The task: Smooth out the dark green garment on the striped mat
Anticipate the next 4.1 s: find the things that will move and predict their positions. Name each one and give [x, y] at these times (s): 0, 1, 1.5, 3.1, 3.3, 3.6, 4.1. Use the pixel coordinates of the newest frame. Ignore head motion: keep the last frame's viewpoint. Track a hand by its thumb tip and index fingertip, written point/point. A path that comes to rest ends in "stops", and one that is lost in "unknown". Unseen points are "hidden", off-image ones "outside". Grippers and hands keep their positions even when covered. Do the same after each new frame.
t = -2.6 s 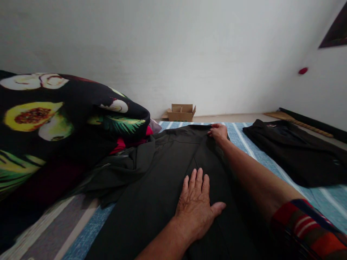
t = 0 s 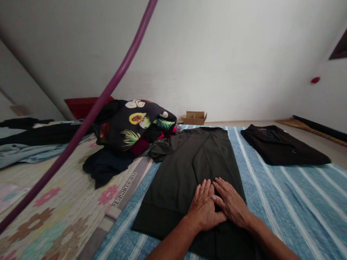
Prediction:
left hand: [227, 214]/[214, 184] [203, 166]/[204, 164] [204, 164]/[205, 166] unknown

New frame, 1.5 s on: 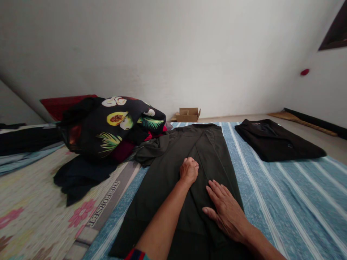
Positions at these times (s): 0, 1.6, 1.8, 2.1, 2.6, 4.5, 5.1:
dark green long-sleeved garment: [187, 165] [184, 175] [184, 176] [185, 177] [183, 176] [182, 156] [182, 155]

